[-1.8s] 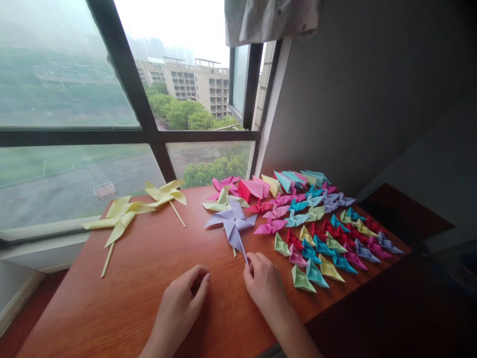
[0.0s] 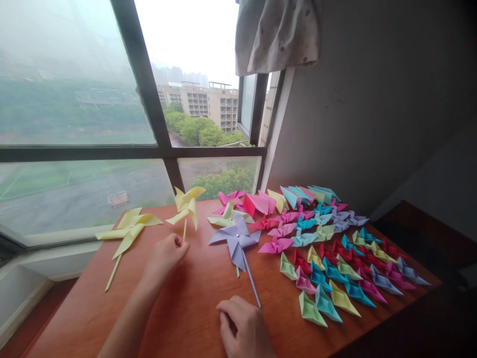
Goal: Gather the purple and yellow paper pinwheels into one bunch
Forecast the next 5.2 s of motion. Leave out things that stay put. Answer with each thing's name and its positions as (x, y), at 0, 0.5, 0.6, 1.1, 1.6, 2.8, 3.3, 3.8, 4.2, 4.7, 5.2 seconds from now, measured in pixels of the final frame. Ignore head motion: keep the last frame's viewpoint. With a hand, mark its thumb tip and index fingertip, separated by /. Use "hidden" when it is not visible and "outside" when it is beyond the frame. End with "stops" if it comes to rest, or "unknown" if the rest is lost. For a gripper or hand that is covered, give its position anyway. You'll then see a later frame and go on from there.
yellow paper pinwheel: (186, 207) (213, 234) (214, 236) (221, 230) (235, 200) (231, 202) (229, 203) (233, 208) (230, 223) (238, 252) (237, 251)
left hand: (184, 244)/(181, 252) (224, 286)/(219, 295) (226, 288)/(220, 297) (231, 280)/(226, 293) (223, 271)/(221, 281) (223, 275)/(223, 282) stops
right hand: (228, 314)/(217, 315) (231, 308)/(222, 301) (232, 308)/(222, 303) (240, 295)/(232, 295) (249, 230)/(242, 238) (248, 231)/(244, 235) (247, 229)/(245, 234) (253, 239)/(250, 240) (261, 275)/(257, 268) (264, 310)/(264, 323) (261, 319)/(264, 338)

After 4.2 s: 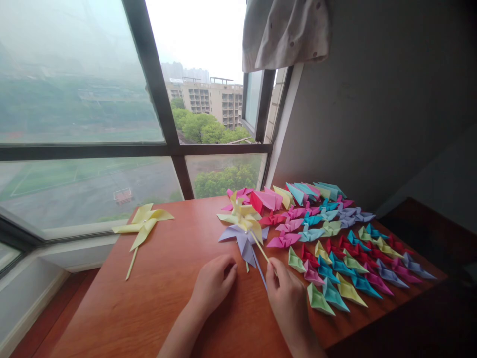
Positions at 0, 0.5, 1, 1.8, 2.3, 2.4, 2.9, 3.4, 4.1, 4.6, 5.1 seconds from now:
yellow paper pinwheel: (242, 218) (250, 245) (249, 244) (248, 215) (241, 210) (241, 202) (241, 201) (242, 201) (245, 197) (241, 205) (239, 218)
right hand: (271, 266)/(266, 261) (274, 299)/(274, 311) (272, 307)/(274, 324) (261, 256)/(262, 265) (258, 246)/(258, 255) (256, 236)/(256, 244) (250, 230)/(251, 234) (248, 232)/(251, 234) (251, 231)/(251, 235) (258, 252)/(257, 260) (254, 262)/(255, 268)

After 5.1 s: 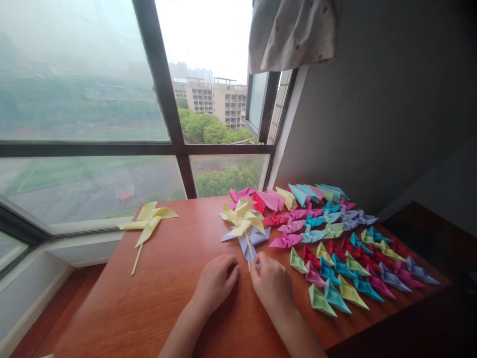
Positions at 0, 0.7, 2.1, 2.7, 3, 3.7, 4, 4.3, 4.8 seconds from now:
yellow paper pinwheel: (148, 220) (148, 220) (161, 226) (185, 217) (202, 223) (234, 217) (245, 219) (254, 231) (247, 233)
left hand: (236, 268)/(237, 275) (143, 250)/(133, 247) (156, 261)/(152, 267) (183, 265)/(178, 272) (201, 264)/(201, 263) (246, 263)/(239, 268) (260, 277)/(256, 277) (239, 273)/(238, 275) (232, 266)/(230, 268)
right hand: (256, 262)/(257, 267) (247, 294)/(245, 303) (248, 290)/(246, 298) (248, 291)/(245, 299) (258, 275)/(254, 281) (245, 281)/(242, 286) (262, 281)/(261, 292) (268, 291)/(270, 305) (268, 290)/(269, 304)

